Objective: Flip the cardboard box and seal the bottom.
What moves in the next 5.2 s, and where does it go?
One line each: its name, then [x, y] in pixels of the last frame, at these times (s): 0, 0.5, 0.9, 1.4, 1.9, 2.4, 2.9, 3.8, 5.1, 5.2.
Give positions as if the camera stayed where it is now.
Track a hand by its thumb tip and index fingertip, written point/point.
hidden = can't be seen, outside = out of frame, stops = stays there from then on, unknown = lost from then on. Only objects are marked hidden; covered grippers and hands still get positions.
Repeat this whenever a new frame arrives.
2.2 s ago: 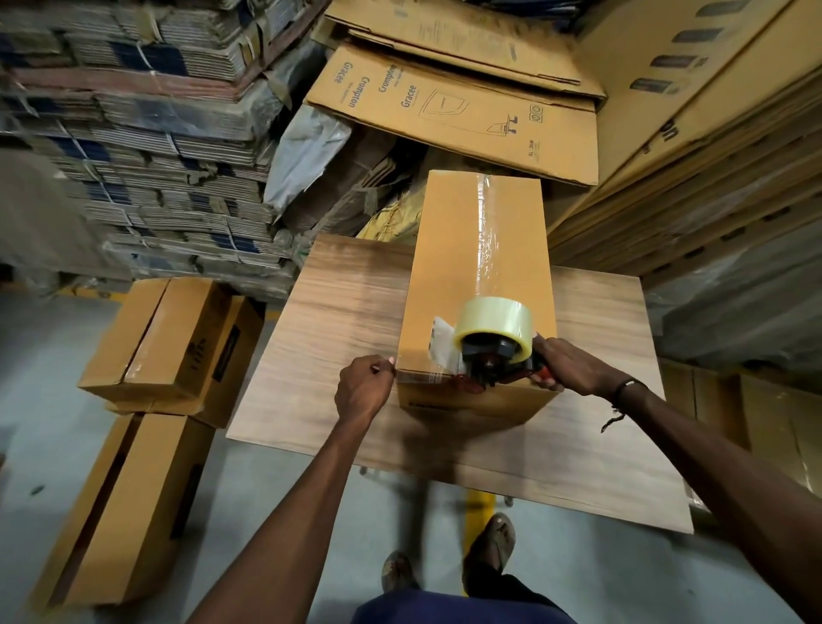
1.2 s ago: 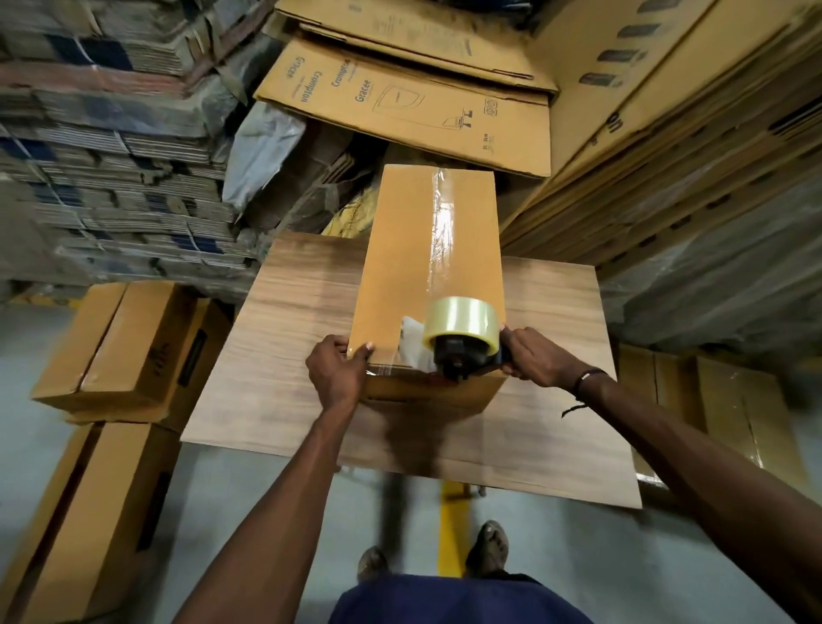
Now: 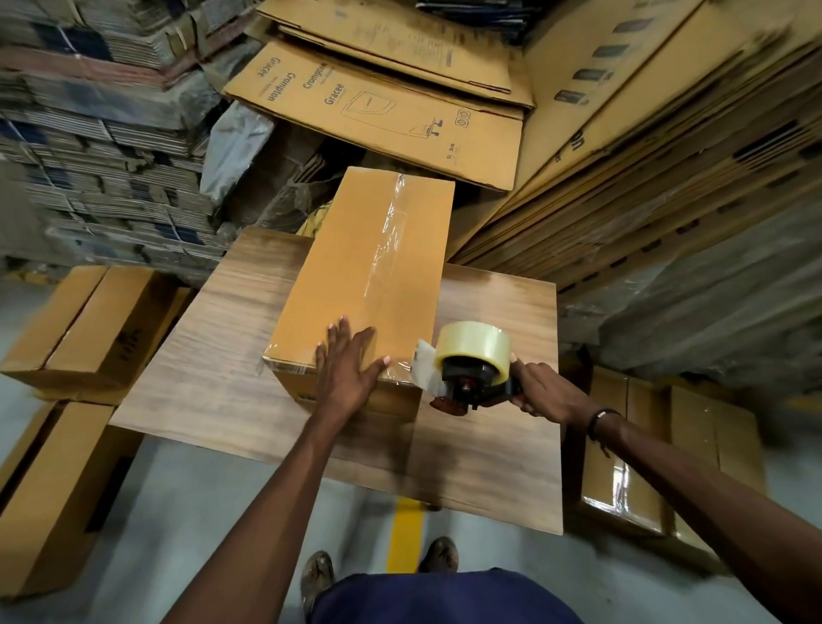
red tape dispenser with tape roll: [471, 369] [453, 364] [451, 358] [460, 361] [473, 367] [455, 356] [460, 360] [460, 358] [510, 374] [500, 376]
left hand: [387, 355]/[371, 329] [392, 357]/[409, 344] [403, 342]/[413, 341] [412, 344]/[419, 347] [421, 345]/[423, 338] [409, 340]/[414, 337] [415, 338]/[416, 342] [415, 336]/[415, 351] [422, 373]/[422, 342] [422, 373]/[423, 343]
right hand: [509, 354]/[528, 407] [488, 343]/[498, 384] [484, 337]/[500, 383] [493, 341]/[507, 389] [508, 357]/[515, 393] [489, 334]/[509, 384] [496, 340]/[509, 394] [492, 342]/[506, 395] [540, 360]/[546, 408] [534, 360]/[543, 410]

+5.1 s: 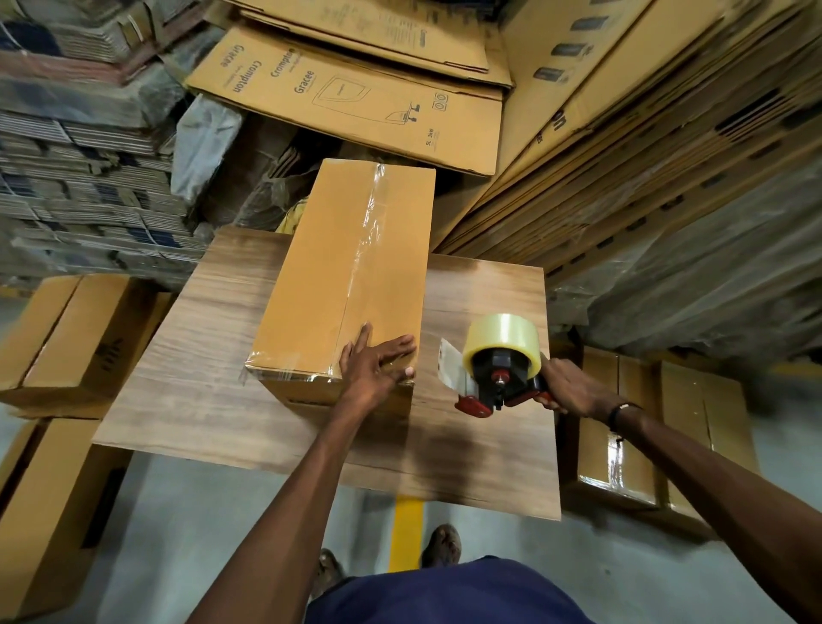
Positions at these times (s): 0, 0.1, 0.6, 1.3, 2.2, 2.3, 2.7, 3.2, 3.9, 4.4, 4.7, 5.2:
red tape dispenser with tape roll: [501, 367] [491, 368] [464, 371] [454, 365] [476, 349] [477, 348] [483, 364] [483, 367] [465, 366] stops
left hand: [412, 370]/[410, 339] [411, 371]/[411, 340] [417, 361]/[416, 346] [414, 353]/[412, 337] [413, 357]/[415, 342] [412, 356]/[415, 341] [414, 355]/[417, 344] [413, 355]/[414, 343] [385, 349]/[393, 331] [364, 339]/[370, 323] [347, 359]/[333, 323] [292, 352]/[296, 338]
right hand: [530, 350]/[538, 398] [524, 351]/[535, 400] [495, 348]/[514, 394] [484, 344]/[506, 391] [508, 351]/[518, 386] [507, 361]/[516, 392] [494, 409]/[503, 412] [493, 404]/[505, 389] [399, 369]/[403, 368] [382, 340]/[428, 338] [367, 361]/[406, 340] [382, 363]/[401, 331]

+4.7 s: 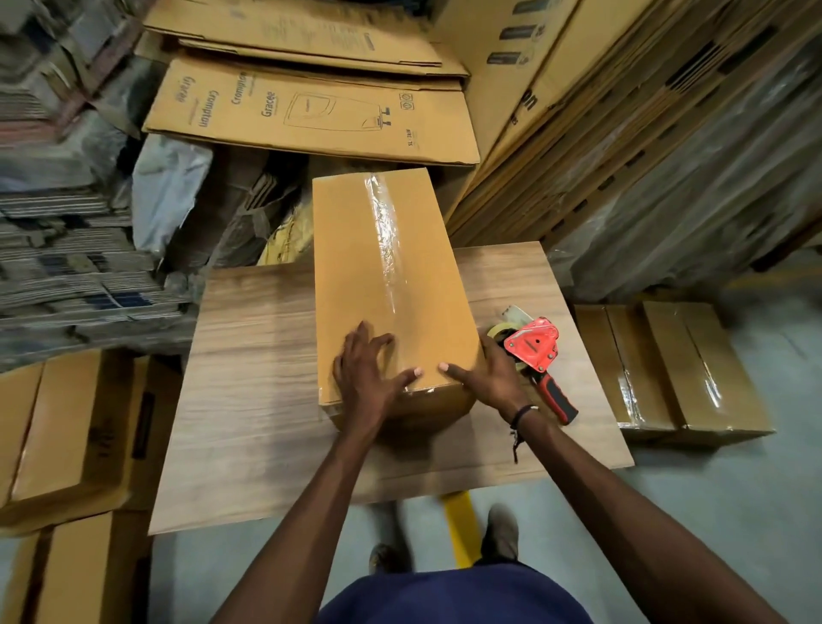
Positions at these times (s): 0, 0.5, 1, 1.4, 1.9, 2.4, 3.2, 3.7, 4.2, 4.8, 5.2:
left hand: [418, 370]/[390, 338] [365, 378]/[364, 363] [396, 395]/[397, 384] [406, 404]/[403, 380] [350, 404]/[354, 374] [330, 408]/[348, 376] [309, 414]/[338, 376] [317, 418]/[342, 374] [326, 403]/[339, 367] [390, 416]/[328, 366] [402, 385]/[319, 375]
right hand: [441, 367]/[465, 337] [455, 364]/[463, 329] [415, 391]/[413, 375] [430, 394]/[418, 371] [462, 382]/[441, 357] [483, 383]/[445, 360] [483, 384]/[442, 360] [498, 389]/[449, 362] [484, 385]/[445, 358] [454, 409]/[452, 343] [413, 384]/[473, 342]

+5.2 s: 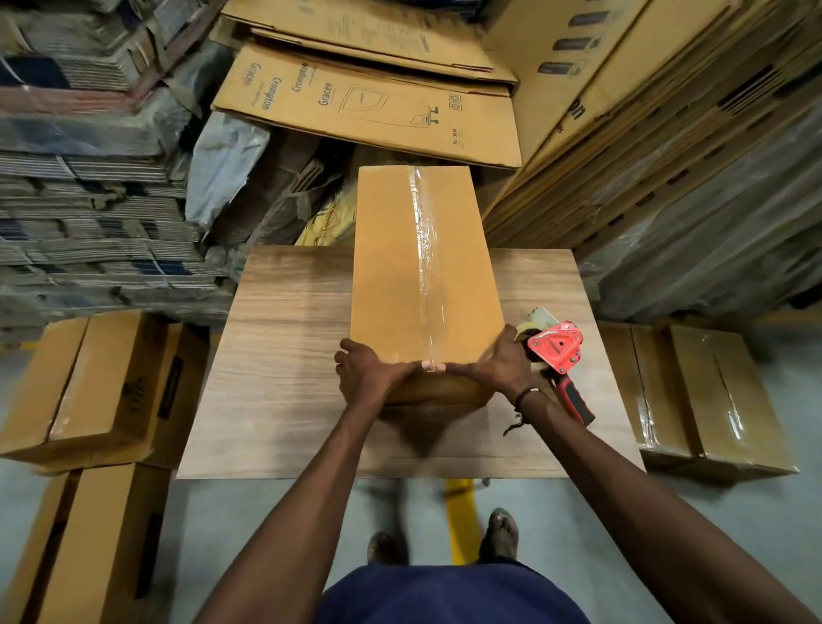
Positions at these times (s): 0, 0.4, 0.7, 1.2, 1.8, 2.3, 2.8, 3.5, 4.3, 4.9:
taped brown cardboard box: [424, 274] [424, 274] [424, 274] [424, 274] [424, 274] [424, 274] [427, 257] [418, 258] [344, 315] [331, 299]
left hand: [429, 365]/[351, 348] [385, 373]/[348, 354] [417, 358]/[348, 345] [364, 378]/[352, 360] [394, 363]/[354, 349] [374, 331]/[363, 320] [384, 259]/[370, 265] [368, 261]/[356, 268] [322, 321]/[271, 311] [307, 273]/[298, 243]
right hand: [440, 364]/[500, 334] [480, 372]/[504, 338] [438, 359]/[498, 332] [469, 361]/[504, 334] [453, 357]/[506, 331] [464, 326]/[494, 312] [473, 248]/[475, 272] [459, 252]/[474, 263] [384, 337]/[416, 311] [329, 378]/[372, 317]

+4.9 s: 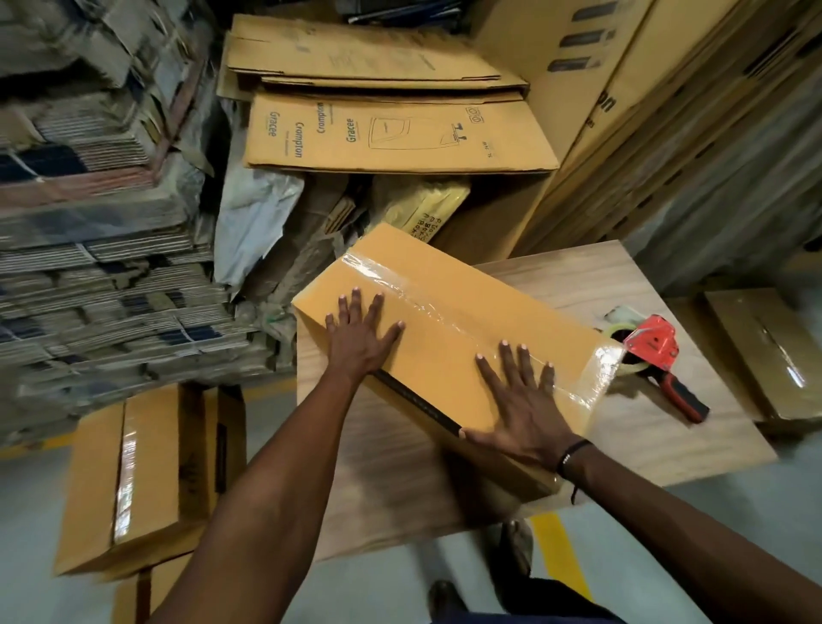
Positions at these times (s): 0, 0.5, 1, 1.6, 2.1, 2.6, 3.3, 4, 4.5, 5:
taped brown cardboard box: [456, 347] [443, 346] [456, 347] [453, 341] [478, 352] [499, 350] [501, 295] stops
red tape dispenser with tape roll: [645, 347] [645, 347] [645, 347] [645, 347] [645, 347] [645, 347] [645, 347] [645, 347] [636, 340] [674, 273]
left hand: [399, 321]/[376, 290] [408, 371]/[356, 350] [402, 356]/[363, 324] [390, 353]/[351, 302] [443, 403]/[384, 363] [482, 406]/[416, 379] [504, 357]/[447, 342] [641, 314]/[639, 309] [627, 337]/[641, 340] [645, 326]/[656, 333]
right hand: [463, 430]/[484, 355] [521, 393]/[485, 329] [508, 362]/[514, 328] [503, 363]/[524, 323] [543, 328]/[556, 303] [547, 400]/[563, 368] [559, 316]/[557, 288] [680, 370]/[687, 367] [652, 366]/[663, 376] [737, 265]/[733, 315]

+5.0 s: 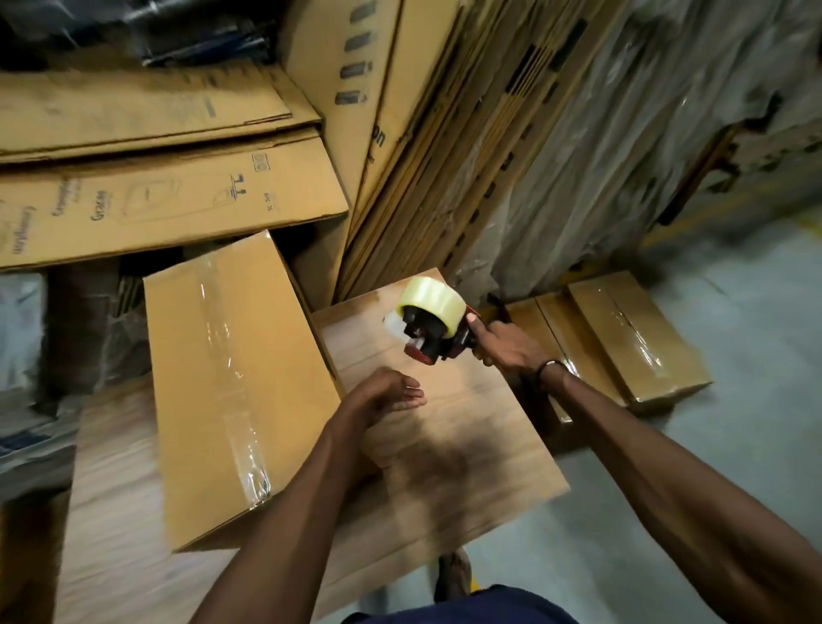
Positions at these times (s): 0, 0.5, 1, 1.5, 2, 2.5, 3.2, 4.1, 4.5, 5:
red tape dispenser with tape roll: [433, 322] [324, 322] [209, 429] [207, 456] [240, 472] [243, 473] [252, 471] [326, 433] [328, 427] [390, 390]
left hand: [403, 387]/[418, 392] [315, 393]/[326, 376] [204, 508]/[204, 496] [144, 541]/[147, 547] [143, 551]/[160, 548] [160, 542]/[176, 548] [182, 520]/[172, 524] [212, 513]/[165, 525] [298, 471]/[239, 447] [298, 460]/[257, 438]
right hand: [469, 314]/[483, 362] [359, 314]/[350, 360] [225, 412]/[247, 456] [233, 435]/[257, 483] [258, 448]/[308, 486] [261, 451]/[314, 487] [276, 454]/[322, 479] [347, 398]/[376, 430] [356, 407]/[375, 416] [420, 375]/[427, 376]

